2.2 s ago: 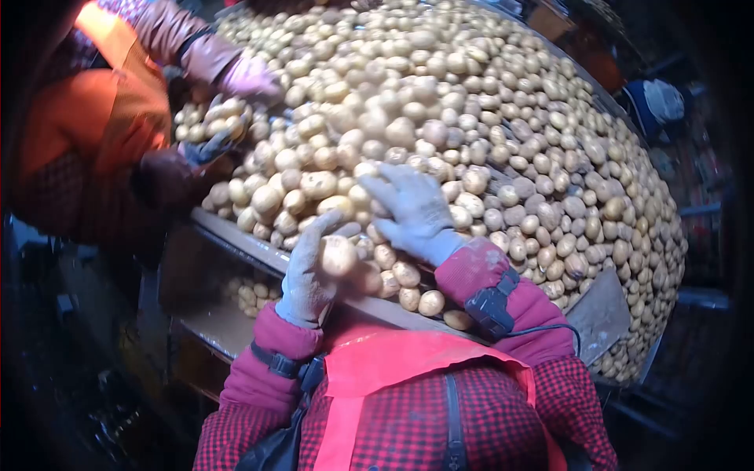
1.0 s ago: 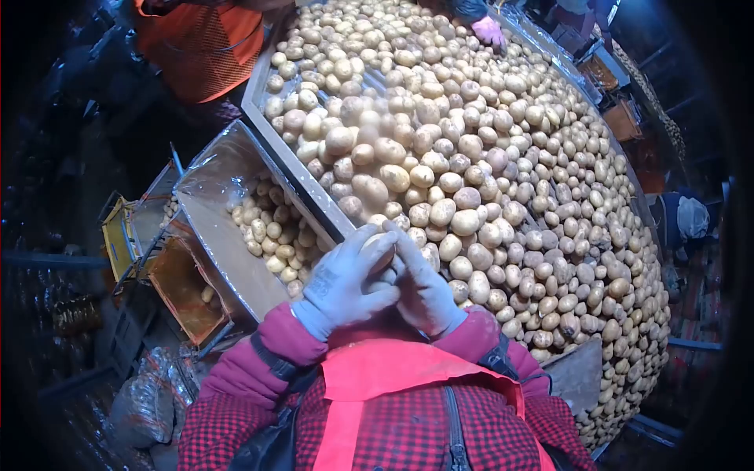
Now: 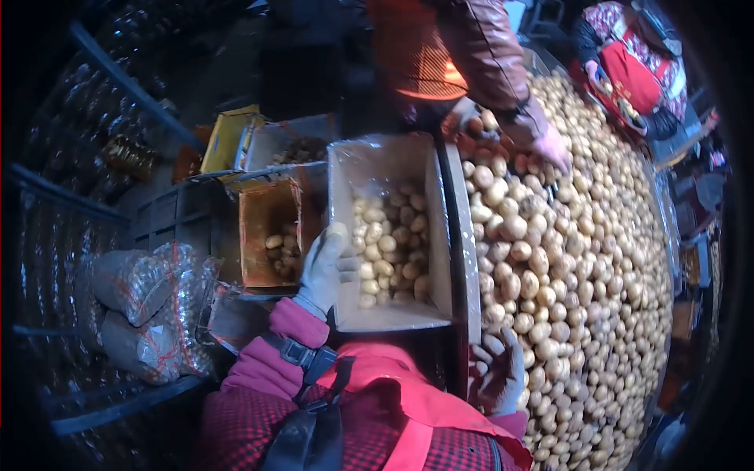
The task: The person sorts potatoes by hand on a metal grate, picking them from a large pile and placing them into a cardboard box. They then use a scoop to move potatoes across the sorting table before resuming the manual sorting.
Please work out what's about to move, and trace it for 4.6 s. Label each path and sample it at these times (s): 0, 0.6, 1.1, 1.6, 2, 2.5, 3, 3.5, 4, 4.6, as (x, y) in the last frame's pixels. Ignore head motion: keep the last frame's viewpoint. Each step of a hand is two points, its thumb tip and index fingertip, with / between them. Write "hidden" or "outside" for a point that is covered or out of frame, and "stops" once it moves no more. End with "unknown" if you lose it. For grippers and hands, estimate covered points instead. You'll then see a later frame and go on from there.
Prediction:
brownish potato: hidden hidden hidden (578, 355) (562, 372) (547, 381) (569, 385) hidden hidden hidden
left hand: (336, 233)/(341, 229) (341, 161)/(347, 140) (533, 216)/(544, 202) (588, 346)/(574, 349) (546, 382)/(569, 361) (534, 389)/(553, 370) (547, 389)/(576, 374) (572, 367)/(567, 362) (538, 383)/(570, 385) (575, 333)/(586, 335)
right hand: (516, 334)/(497, 330) (518, 336)/(500, 327) (531, 370)/(518, 354) (568, 369)/(588, 352) (568, 387)/(568, 371) (550, 376)/(550, 371) (583, 387)/(572, 379) (553, 373)/(552, 362) (569, 389)/(577, 381) (553, 407)/(560, 395)

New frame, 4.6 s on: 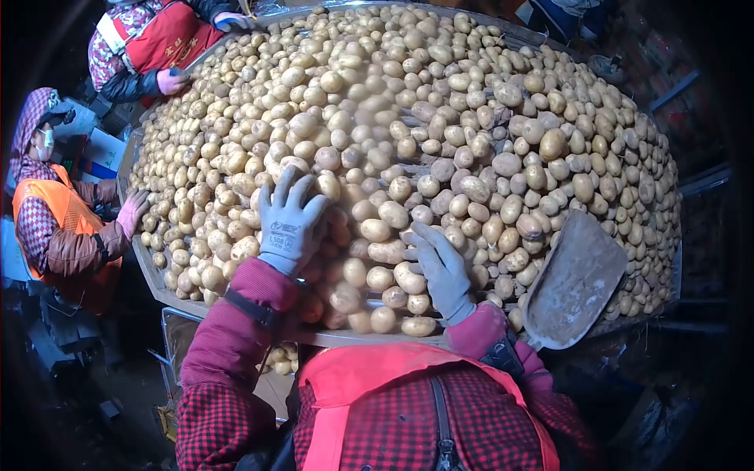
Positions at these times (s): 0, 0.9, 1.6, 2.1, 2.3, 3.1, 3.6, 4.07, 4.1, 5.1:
small tan potato: hidden hidden hidden hidden hidden (228, 415) (255, 430) hidden hidden hidden
left hand: (321, 216)/(326, 200) (319, 147)/(327, 113) (369, 185)/(370, 177) (326, 230)/(324, 214) (287, 237)/(295, 221) (214, 418)/(213, 409) (245, 435)/(241, 427) outside outside (216, 303)/(190, 281)
right hand: (421, 246)/(414, 227) (430, 237)/(419, 221) (425, 238)/(416, 222) (416, 234)/(408, 219) (413, 236)/(409, 217) (388, 241)/(382, 220) (386, 242)/(387, 219) (400, 232)/(400, 211) (406, 230)/(407, 208) (401, 244)/(397, 223)

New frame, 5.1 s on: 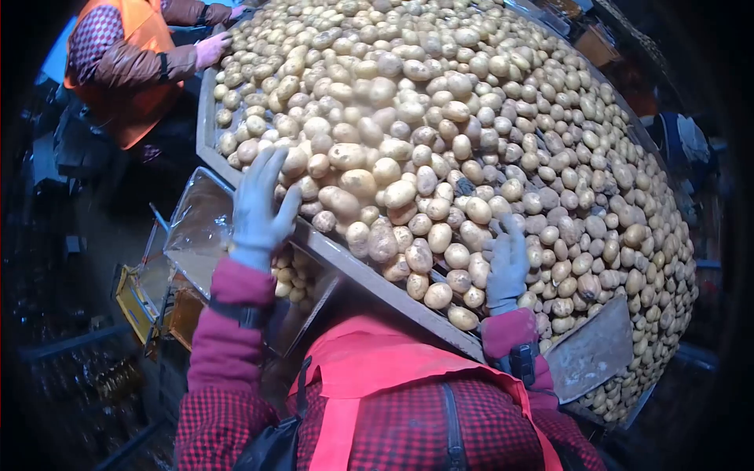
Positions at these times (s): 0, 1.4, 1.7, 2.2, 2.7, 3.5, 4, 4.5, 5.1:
long yellow potato: hidden (471, 196) (455, 177) (463, 203) (433, 267) (294, 268) (241, 258) hidden hidden
left hand: (291, 189)/(280, 149) (421, 204)/(437, 185) (422, 158)/(445, 130) (471, 218)/(478, 166) (435, 291)/(443, 232) (300, 273)/(299, 248) (240, 260)/(228, 244) (305, 230)/(289, 199) (434, 279)/(459, 243)
right hand: (499, 238)/(502, 218) (456, 207)/(479, 186) (454, 181)/(454, 163) (475, 209)/(447, 198) (408, 291)/(442, 211) (391, 270)/(371, 252) (420, 273)/(397, 255) (519, 306)/(506, 283) (469, 265)/(480, 234)

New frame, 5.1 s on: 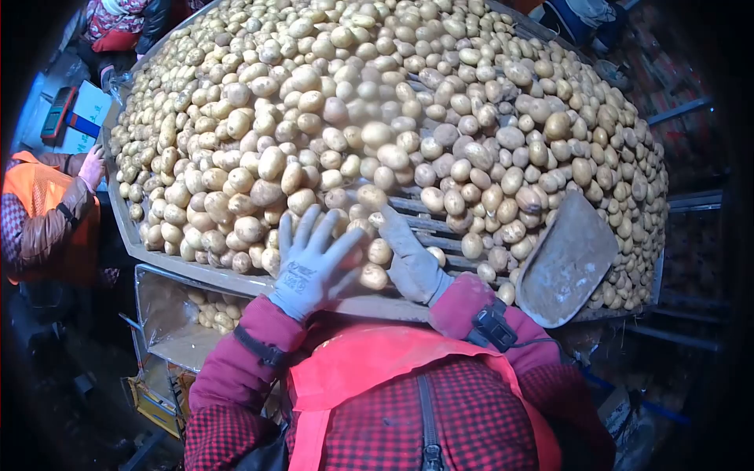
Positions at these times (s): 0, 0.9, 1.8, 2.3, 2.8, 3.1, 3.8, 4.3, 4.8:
left hand: (354, 270)/(357, 227) (267, 113)/(256, 79) (227, 83)/(205, 67) (230, 86)/(209, 71) (229, 87)/(209, 72) (228, 88)/(208, 75) (229, 87)/(208, 73) (222, 87)/(203, 75) (293, 93)/(282, 58)
right hand: (381, 242)/(379, 207) (272, 100)/(268, 125) (382, 66)/(396, 57) (344, 119)/(358, 96) (334, 184)/(337, 159) (360, 118)/(366, 106) (368, 124)/(373, 118) (485, 253)/(477, 224) (599, 290)/(602, 291)

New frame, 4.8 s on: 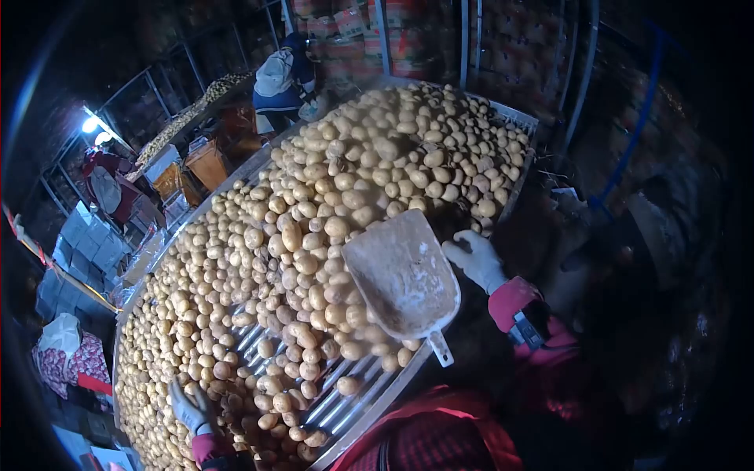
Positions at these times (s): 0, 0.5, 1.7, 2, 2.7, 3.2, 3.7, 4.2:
grey scoop: (403, 276) (449, 208) (475, 190) stops
left hand: (194, 388)/(172, 377) (257, 365)/(252, 359) (253, 365)/(245, 357) (253, 365)/(246, 357) (252, 366)/(246, 356) (364, 343)/(361, 315) (267, 358)/(255, 342) (372, 279)/(364, 255)
right hand: (444, 246)/(455, 235) (473, 221)/(467, 221) (435, 264)/(428, 256) (418, 277)/(413, 264) (308, 356)/(291, 342) (419, 295)/(408, 282) stops

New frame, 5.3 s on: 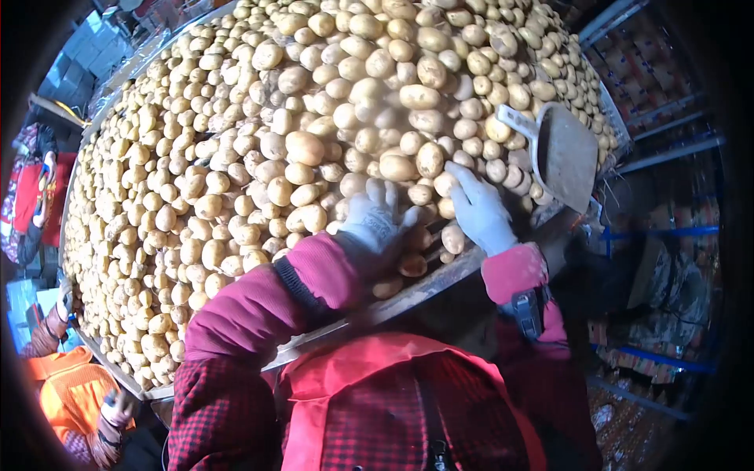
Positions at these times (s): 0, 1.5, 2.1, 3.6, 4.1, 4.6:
large yellow potato: hidden (235, 315) (200, 360) hidden hidden hidden
round tan potato: hidden (248, 348) (214, 386) hidden hidden hidden
pale oval potato: hidden (270, 287) (216, 334) hidden hidden hidden
small yellow potato: hidden (293, 300) (237, 337) (423, 250) stops
left hand: (403, 224)/(409, 201) (210, 315)/(252, 288) (183, 366)/(202, 330) (283, 290)/(280, 262) (178, 296)/(169, 284) (260, 274)/(263, 251)
right hand: (453, 186)/(449, 165) (271, 270)/(267, 285) (208, 319)/(211, 313) (415, 244)/(408, 215) (427, 234)/(414, 212) (426, 227)/(409, 211)

